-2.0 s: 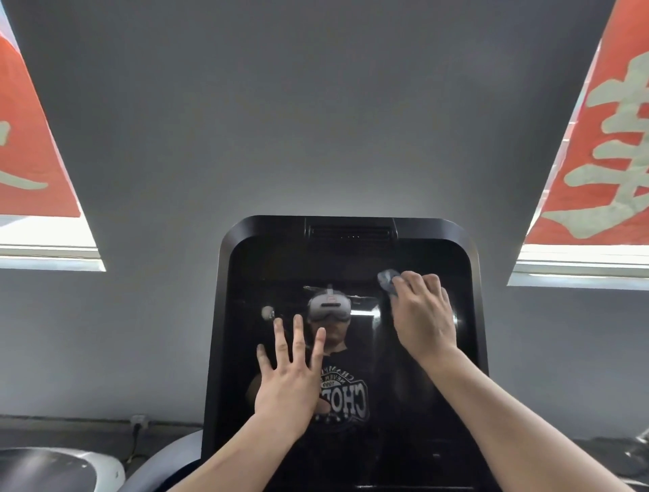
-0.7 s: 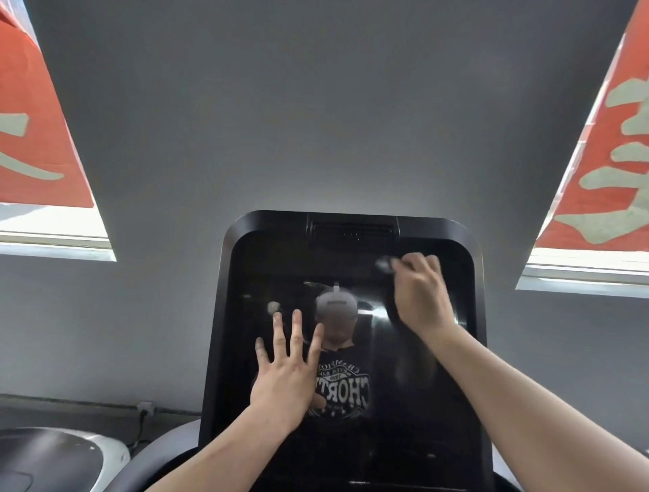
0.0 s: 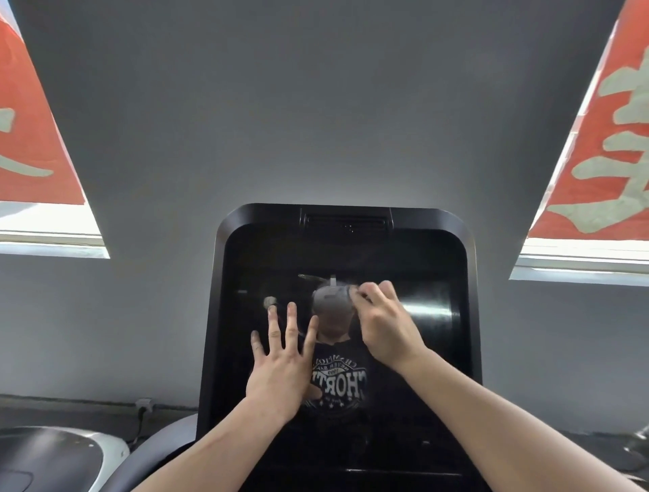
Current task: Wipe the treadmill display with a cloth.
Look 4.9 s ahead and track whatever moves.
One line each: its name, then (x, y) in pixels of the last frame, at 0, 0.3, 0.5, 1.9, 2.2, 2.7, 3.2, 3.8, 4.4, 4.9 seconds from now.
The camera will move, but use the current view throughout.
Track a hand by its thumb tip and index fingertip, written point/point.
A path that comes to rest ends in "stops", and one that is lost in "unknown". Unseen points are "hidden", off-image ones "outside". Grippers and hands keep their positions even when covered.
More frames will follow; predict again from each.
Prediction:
blue-grey cloth: (354, 294) (350, 298) (365, 284) (380, 285) (375, 300) (339, 348) (357, 334) (362, 341) (369, 338) (354, 357)
right hand: (369, 310)/(358, 294) (361, 316)/(349, 297) (383, 308)/(372, 289) (400, 305)/(390, 283) (395, 322)/(387, 296) (359, 362)/(348, 338) (371, 356)/(363, 331) (374, 368)/(368, 339) (382, 364)/(375, 335) (376, 367)/(362, 346)

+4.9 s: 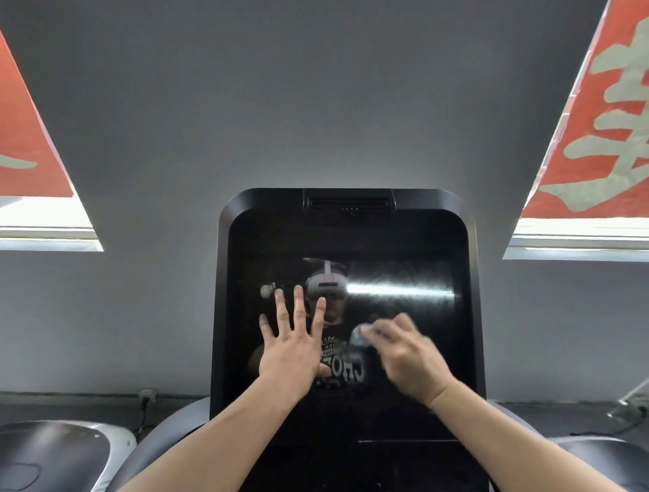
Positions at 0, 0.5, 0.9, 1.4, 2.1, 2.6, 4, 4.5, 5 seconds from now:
blue-grey cloth: (361, 336) (352, 348) (357, 354) (395, 351) (361, 382) (393, 374) (345, 425) (341, 426) (335, 400)
left hand: (331, 367)/(316, 297) (330, 368)/(315, 298) (331, 369)/(316, 297) (333, 370)/(316, 298) (333, 368)/(317, 297) (299, 407)/(296, 338) (297, 404)/(293, 340) (297, 406)/(295, 340) (288, 393)/(287, 337)
right hand: (382, 343)/(368, 325) (369, 366)/(360, 340) (375, 369)/(363, 348) (397, 385)/(383, 349) (382, 426)/(368, 381) (410, 407)/(401, 377) (357, 476)/(357, 431) (359, 465)/(354, 428) (345, 446)/(346, 403)

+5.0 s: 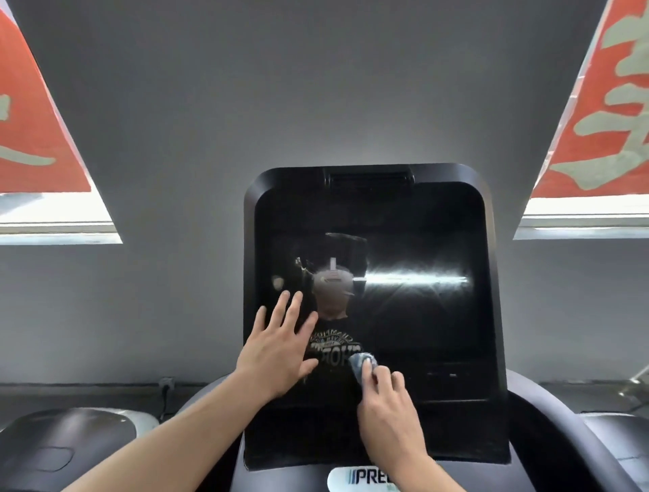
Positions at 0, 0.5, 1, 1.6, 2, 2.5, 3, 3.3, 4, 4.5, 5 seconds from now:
blue-grey cloth: (362, 365) (368, 317) (383, 226) (378, 227) (349, 241) (375, 219) (342, 228) (342, 228) (369, 226) (361, 223) (352, 208)
left hand: (319, 357)/(316, 306) (301, 373)/(299, 298) (299, 372)/(299, 297) (299, 373)/(297, 297) (299, 374)/(297, 299) (298, 374)/(298, 298) (299, 372)/(299, 298) (342, 276)/(343, 256) (363, 254)/(377, 233) (363, 244)/(366, 221) (349, 231)/(358, 217)
right hand: (374, 405)/(372, 368) (379, 345)/(377, 315) (393, 249)/(394, 228) (399, 251)/(392, 241) (367, 265)/(362, 241) (392, 244)/(388, 215) (364, 244)/(349, 217) (350, 250)/(357, 205) (413, 234)/(415, 204) (414, 237)/(418, 206) (415, 238)/(419, 208)

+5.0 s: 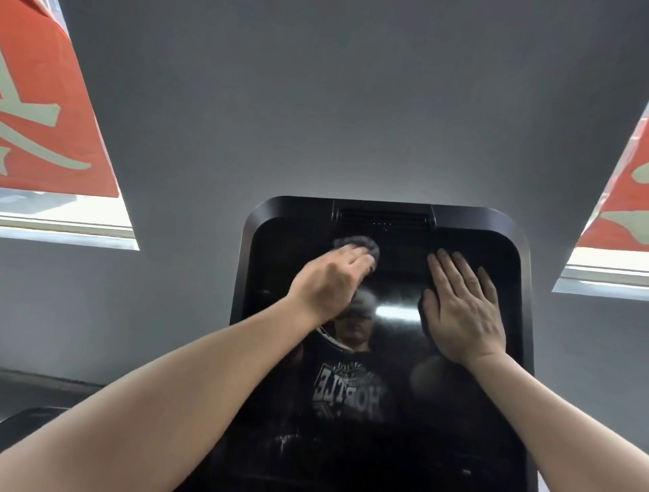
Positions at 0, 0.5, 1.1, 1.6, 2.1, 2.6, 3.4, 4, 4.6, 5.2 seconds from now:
blue-grey cloth: (360, 250) (371, 279) (342, 262) (311, 250) (342, 255) (374, 275) (397, 353) (373, 280) (368, 320) (356, 296)
left hand: (355, 275)/(366, 260) (356, 303)/(374, 293) (326, 289)/(344, 275) (308, 283)/(323, 266) (327, 278)/(345, 265) (365, 315)/(381, 295) (376, 373)/(395, 369) (368, 308)/(379, 299) (349, 344)/(368, 337) (353, 333)/(371, 316)

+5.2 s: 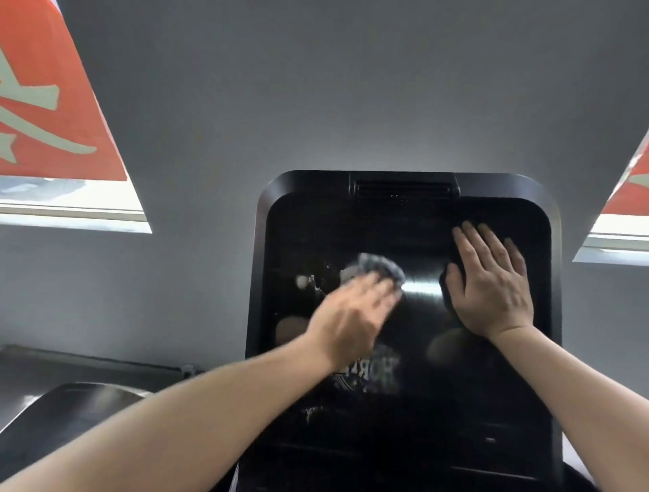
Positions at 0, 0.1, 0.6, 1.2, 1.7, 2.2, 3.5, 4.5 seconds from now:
blue-grey cloth: (376, 271) (398, 352) (377, 358) (365, 311) (374, 359) (375, 395) (357, 442) (351, 352)
left hand: (374, 308)/(392, 290) (384, 382)/(404, 375) (359, 381)/(375, 376) (353, 343)/(374, 329) (365, 389)/(379, 382) (364, 422)/(377, 418) (347, 468)/(360, 462) (347, 390)/(363, 377)

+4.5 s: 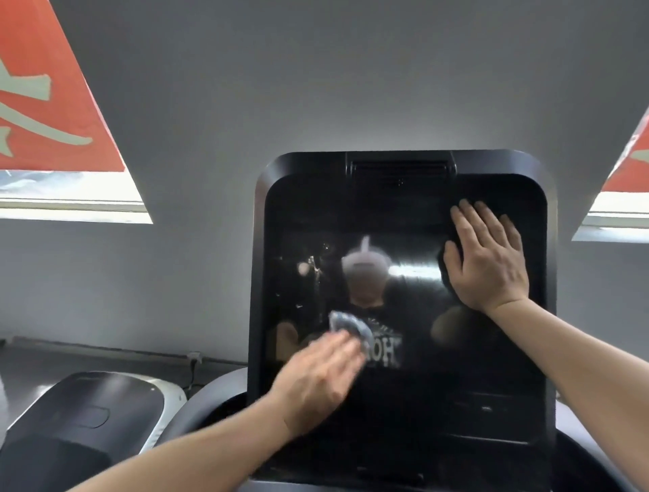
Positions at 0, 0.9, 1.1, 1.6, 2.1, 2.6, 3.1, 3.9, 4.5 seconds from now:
blue-grey cloth: (351, 329) (365, 302) (364, 303) (340, 238) (339, 245) (339, 230) (354, 213) (320, 215) (322, 203)
left hand: (348, 365)/(363, 352) (347, 297)/(368, 282) (303, 169)/(313, 143) (303, 170)/(314, 148) (291, 180)/(306, 157) stops
right hand: (453, 242)/(463, 207) (354, 333)/(367, 293) (351, 329)/(369, 314) (340, 268)/(330, 239) (344, 262)/(338, 243) (339, 255)/(332, 229) (365, 233)/(352, 210) (330, 229)/(317, 215) (331, 214)/(322, 208)

